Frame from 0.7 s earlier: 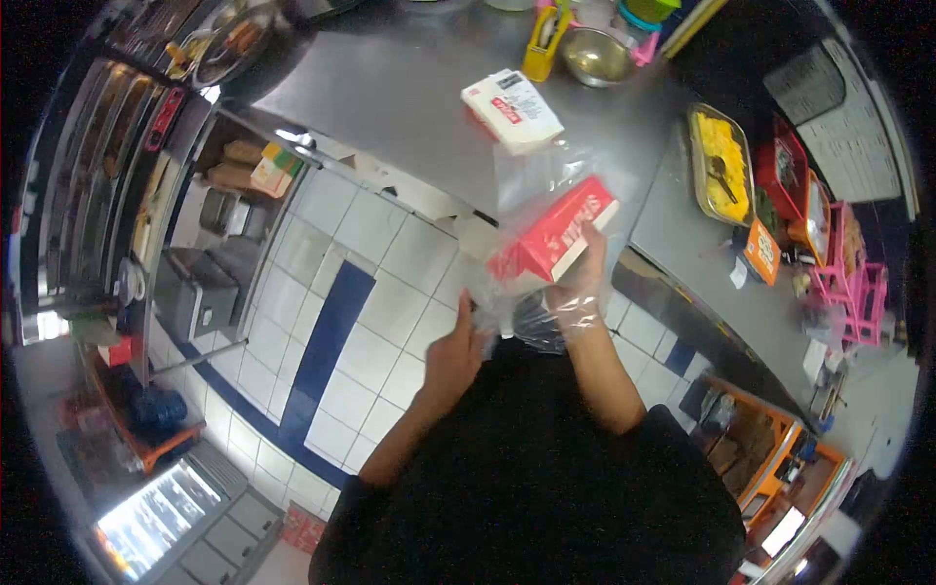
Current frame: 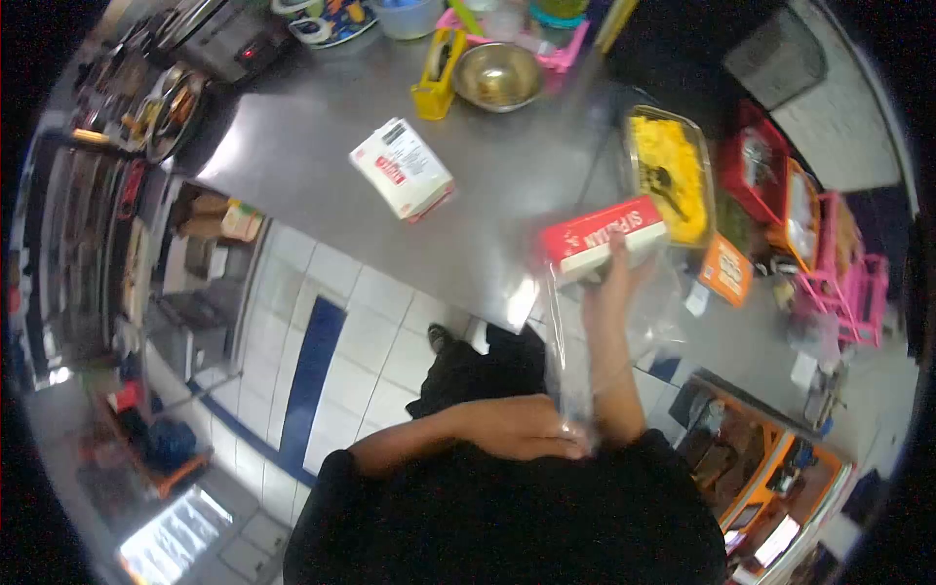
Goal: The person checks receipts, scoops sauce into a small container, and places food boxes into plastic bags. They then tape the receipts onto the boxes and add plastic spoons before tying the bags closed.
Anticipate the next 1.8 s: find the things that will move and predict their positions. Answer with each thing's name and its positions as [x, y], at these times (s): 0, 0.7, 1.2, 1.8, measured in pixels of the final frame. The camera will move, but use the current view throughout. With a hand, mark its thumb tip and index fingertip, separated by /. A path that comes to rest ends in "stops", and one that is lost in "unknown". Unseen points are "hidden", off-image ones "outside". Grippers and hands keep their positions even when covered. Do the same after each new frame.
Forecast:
red and white food box: [603, 238] [560, 225] stops
red and white food box: [402, 170] [402, 169] [421, 154] [562, 231]
clear plastic bag: [607, 314] [563, 253] [556, 247] [603, 248]
left hand: [559, 435]/[584, 430] [403, 206]/[455, 169] [431, 169]/[437, 70] [563, 265]/[612, 196]
right hand: [620, 240]/[630, 234] [636, 209]/[663, 176] [653, 195]/[677, 157] [664, 215]/[673, 169]

